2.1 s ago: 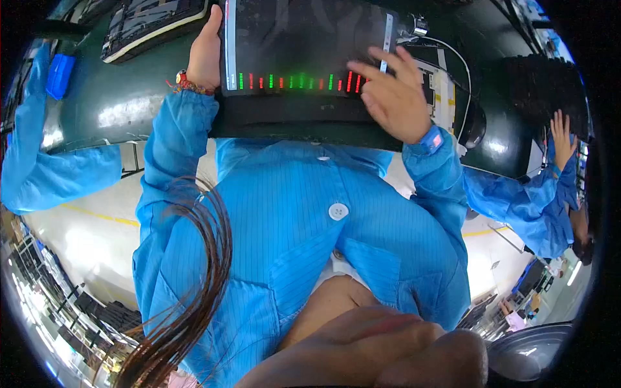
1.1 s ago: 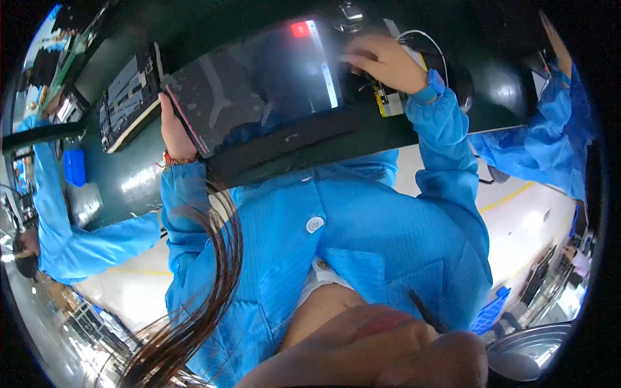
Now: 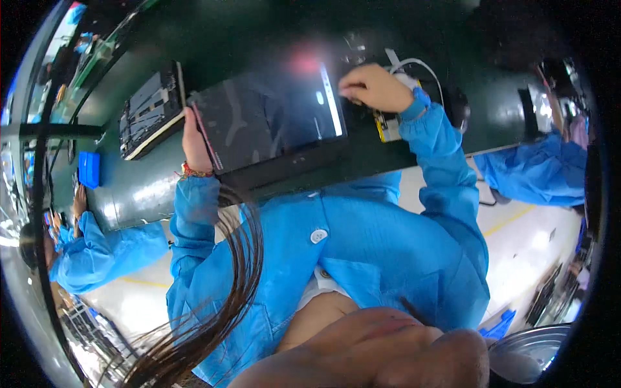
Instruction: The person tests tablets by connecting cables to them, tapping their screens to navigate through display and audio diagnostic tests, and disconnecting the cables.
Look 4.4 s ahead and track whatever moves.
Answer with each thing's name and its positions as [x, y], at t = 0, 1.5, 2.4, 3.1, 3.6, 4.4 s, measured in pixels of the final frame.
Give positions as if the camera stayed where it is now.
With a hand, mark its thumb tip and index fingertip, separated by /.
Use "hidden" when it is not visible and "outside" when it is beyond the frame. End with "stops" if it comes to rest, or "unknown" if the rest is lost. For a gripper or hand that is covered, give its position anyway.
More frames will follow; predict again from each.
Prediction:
tall stack of black foam trays: hidden outside outside outside [237, 14] [136, 105]
white cable: [427, 66] [354, 96] stops
left hand: [187, 109]/[209, 99] outside outside [197, 31]/[196, 29] [174, 71]/[188, 62] [94, 133]/[103, 120]
right hand: [345, 95]/[342, 91] outside outside outside outside [177, 35]/[177, 43]

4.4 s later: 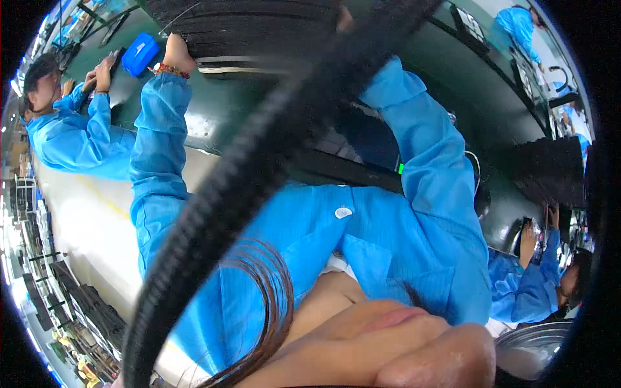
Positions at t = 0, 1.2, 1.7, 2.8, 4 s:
tall stack of black foam trays: [254, 31] [222, 41] [247, 16] stops
left hand: [182, 24]/[197, 19] [184, 51]/[188, 38] [177, 92]/[184, 86] [327, 134]/[314, 82] [311, 78]/[328, 85]
right hand: [332, 7]/[318, 11] [304, 2]/[285, 9] [432, 139]/[423, 141] [424, 150]/[425, 140] [426, 156]/[428, 143]

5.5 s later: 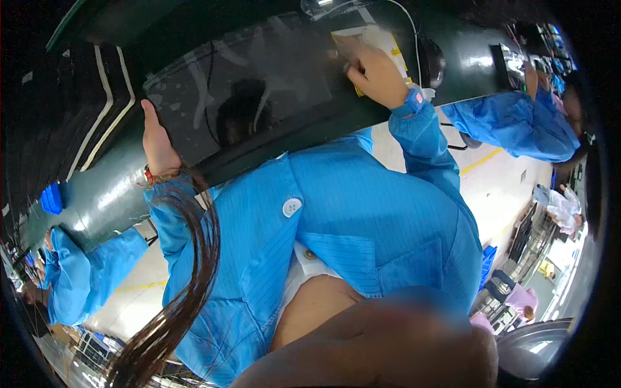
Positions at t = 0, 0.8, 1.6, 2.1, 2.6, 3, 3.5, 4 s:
tablet with black screen and open back: [240, 87] [231, 87] [253, 96] [246, 93] [232, 65] [230, 66] [228, 69] outside
white cable: [406, 12] [394, 5] [386, 2] stops
black tweezers: hidden hidden hidden [365, 9] [334, 30] [337, 28] [336, 24] hidden
left hand: [144, 102]/[168, 95] [156, 113]/[164, 104] [172, 131]/[187, 108] [269, 141]/[276, 108] [253, 98]/[259, 68] [255, 99]/[260, 69] [253, 99]/[258, 67] [205, 2]/outside
right hand: [350, 68]/[340, 37] [369, 43]/[376, 14] [319, 72]/[320, 25] [370, 13]/[366, 5] [301, 45]/[302, 44] [291, 40]/[308, 45] [290, 39]/[306, 44] outside

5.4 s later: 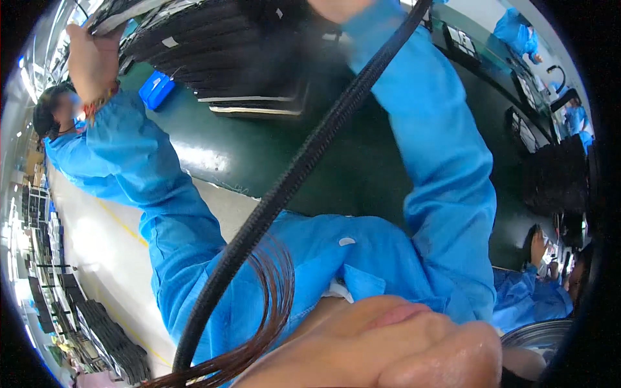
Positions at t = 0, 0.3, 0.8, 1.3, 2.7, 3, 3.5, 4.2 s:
tablet with black screen and open back: [131, 10] [347, 81] [378, 171] [375, 184] [378, 167] [371, 174] [377, 163] [377, 163]
left hand: [75, 34]/[96, 16] [215, 99]/[228, 67] [322, 163]/[324, 155] [331, 189]/[345, 184] [337, 149]/[342, 141] [338, 146]/[342, 147] [396, 193]/[403, 180] [426, 203]/[438, 194]
right hand: outside [460, 96]/[450, 60] [437, 192]/[440, 175] [434, 190]/[436, 169] [465, 173]/[460, 155] [448, 174]/[443, 166] [452, 181]/[449, 179] [448, 188]/[444, 183]

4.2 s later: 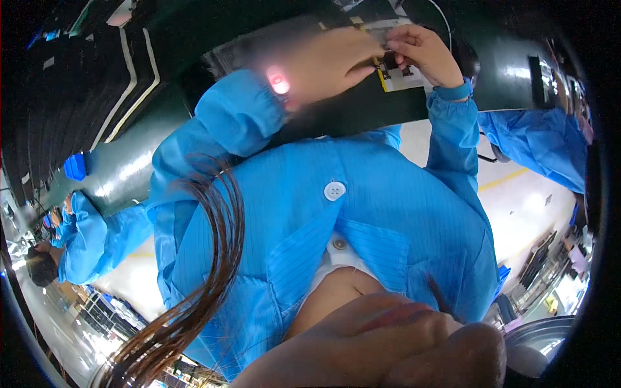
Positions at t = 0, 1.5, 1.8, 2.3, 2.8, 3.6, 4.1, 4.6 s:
tablet with black screen and open back: [277, 53] [277, 53] [277, 53] [277, 53] [277, 53] [277, 53] [290, 73] [297, 89]
left hand: [367, 75]/[378, 56] [361, 63]/[356, 57] [362, 64]/[354, 59] [368, 64]/[360, 60] [369, 63]/[360, 60] [359, 44]/[364, 16] [282, 29]/[274, 6] [297, 51]/[291, 27]
right hand: [391, 43]/[383, 37] [386, 55]/[384, 46] [384, 57]/[382, 46] [387, 56]/[382, 49] [390, 56]/[385, 50] [379, 50]/[382, 45] [370, 34]/[373, 18] [377, 39]/[374, 31]

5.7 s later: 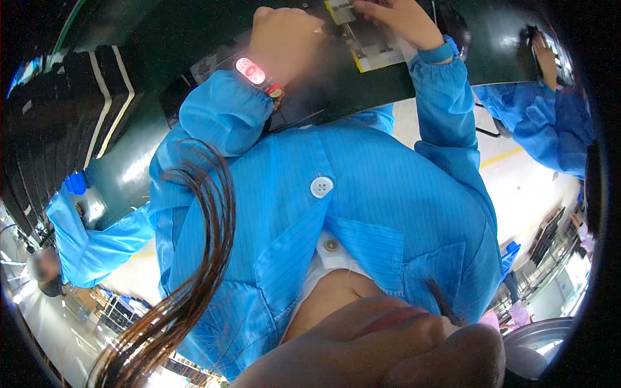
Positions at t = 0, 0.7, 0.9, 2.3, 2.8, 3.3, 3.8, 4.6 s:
left hand: [318, 33]/[318, 22] [320, 34]/[319, 23] [318, 34]/[318, 24] [340, 33]/[340, 21] [335, 23]/[327, 8] [334, 13]/[326, 6] [336, 20]/[328, 17] [337, 27]/[326, 27]
right hand: [360, 5]/[356, 5] [360, 5]/[355, 6] [360, 5]/[355, 6] [367, 46]/[358, 32] [365, 45]/[356, 31] [365, 45]/[357, 32] [350, 39]/[346, 24] [357, 17]/[357, 8]

